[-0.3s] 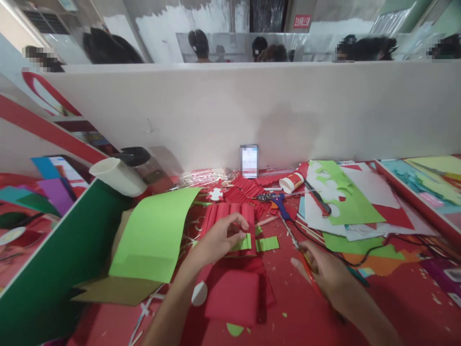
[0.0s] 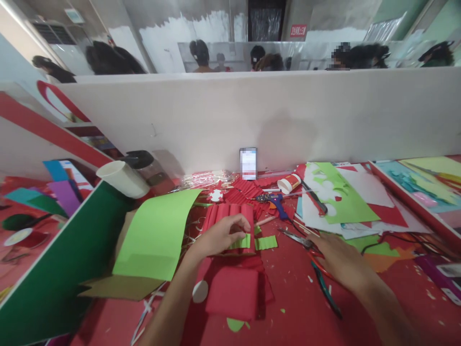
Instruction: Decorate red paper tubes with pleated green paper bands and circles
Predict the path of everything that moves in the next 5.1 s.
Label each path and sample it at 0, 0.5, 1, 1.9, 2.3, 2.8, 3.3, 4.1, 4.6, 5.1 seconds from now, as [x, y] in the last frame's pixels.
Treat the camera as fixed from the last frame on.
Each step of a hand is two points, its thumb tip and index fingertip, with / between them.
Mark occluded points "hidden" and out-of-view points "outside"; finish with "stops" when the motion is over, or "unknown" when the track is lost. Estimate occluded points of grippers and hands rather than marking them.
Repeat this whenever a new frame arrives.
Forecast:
long pleated green paper band: [240, 241] [233, 246] [230, 246] [229, 264] [232, 239] [230, 246] [223, 248] [232, 241] [239, 250] [249, 259]
left hand: [247, 235]/[250, 234] [248, 240]/[246, 241] [250, 243]/[248, 243] [207, 265]/[231, 253] [226, 245]/[231, 242] [234, 253]/[241, 238] [203, 249]/[211, 238] [213, 243]/[211, 232] [218, 257]/[221, 247] [254, 253]/[256, 247]
right hand: [320, 255]/[307, 241] [275, 243]/[270, 236] [259, 243]/[253, 236] [248, 245]/[243, 239] [243, 246]/[239, 240] [241, 248]/[236, 235] [244, 248]/[238, 245] [254, 242]/[248, 240] [261, 250]/[256, 247] [260, 252]/[255, 246]

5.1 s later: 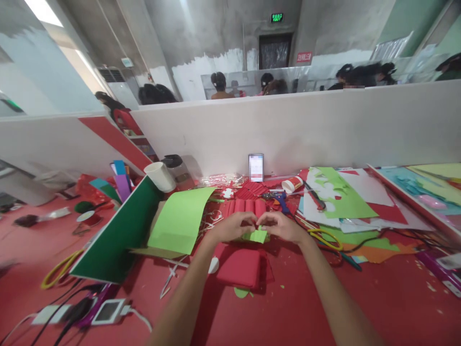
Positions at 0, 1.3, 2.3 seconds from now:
right hand: [262, 231]/[258, 227] [259, 227]/[260, 224] [270, 220]/[268, 221]

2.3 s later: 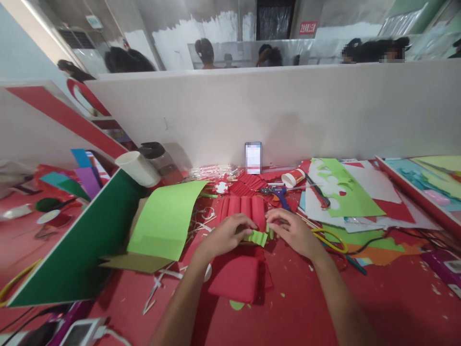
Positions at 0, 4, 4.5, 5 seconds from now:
scissors with red and yellow handles: [321, 236] [268, 246] stops
long pleated green paper band: [254, 236] [243, 229] stops
left hand: [252, 230]/[256, 231] [248, 229]/[257, 216] [248, 230]/[260, 218] [249, 230]/[261, 218]
right hand: [271, 225]/[268, 225] [260, 251]/[263, 254] unknown

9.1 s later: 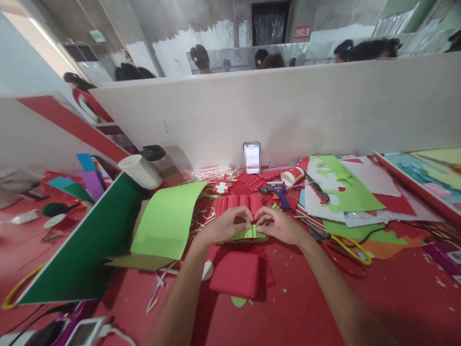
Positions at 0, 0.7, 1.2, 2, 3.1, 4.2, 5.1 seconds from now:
left hand: [254, 227]/[251, 224] [253, 226]/[250, 224] [253, 226]/[252, 224] [249, 224]/[251, 223] [249, 226]/[248, 223] [242, 228]/[247, 227] [242, 226]/[248, 226]
right hand: [257, 230]/[256, 223] [256, 231]/[254, 223] [257, 230]/[255, 222] [252, 230]/[254, 231] [251, 233]/[250, 222] [250, 234]/[248, 220] [252, 231]/[245, 216]

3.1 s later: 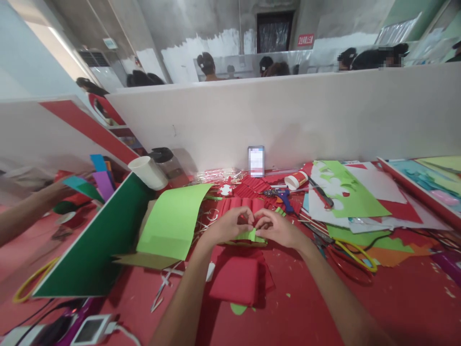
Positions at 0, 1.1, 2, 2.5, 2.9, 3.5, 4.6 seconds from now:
long pleated green paper band: [246, 235] [248, 237] [249, 233] [251, 234] [249, 232] [241, 231] [238, 225]
left hand: [254, 228]/[252, 226] [246, 231]/[252, 229] [246, 228]/[252, 229] [250, 231]/[254, 226] [251, 231]/[252, 228] [247, 228]/[246, 226] [245, 220]/[252, 220]
right hand: [255, 235]/[255, 225] [254, 236]/[252, 222] [256, 233]/[249, 218] [256, 233]/[251, 219] [258, 231]/[252, 220] [277, 212]/[276, 212] [291, 204]/[291, 198]

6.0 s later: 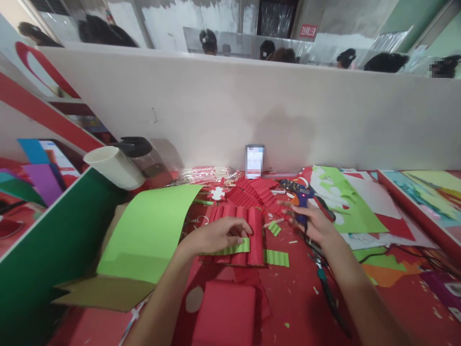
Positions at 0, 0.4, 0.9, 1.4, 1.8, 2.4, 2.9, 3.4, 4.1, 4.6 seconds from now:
blue hot glue gun: [300, 193] [296, 215] [285, 235] [281, 235] [279, 243] [282, 237] [282, 235] [285, 243] [298, 201] [280, 198]
right hand: [293, 210]/[289, 204] [301, 239]/[295, 242] [282, 242]/[274, 231] [278, 242]/[273, 231] [278, 250]/[271, 239] [282, 244]/[277, 234] [281, 243]/[275, 231] [285, 253]/[281, 247] [293, 219]/[295, 222] [281, 208]/[286, 205]

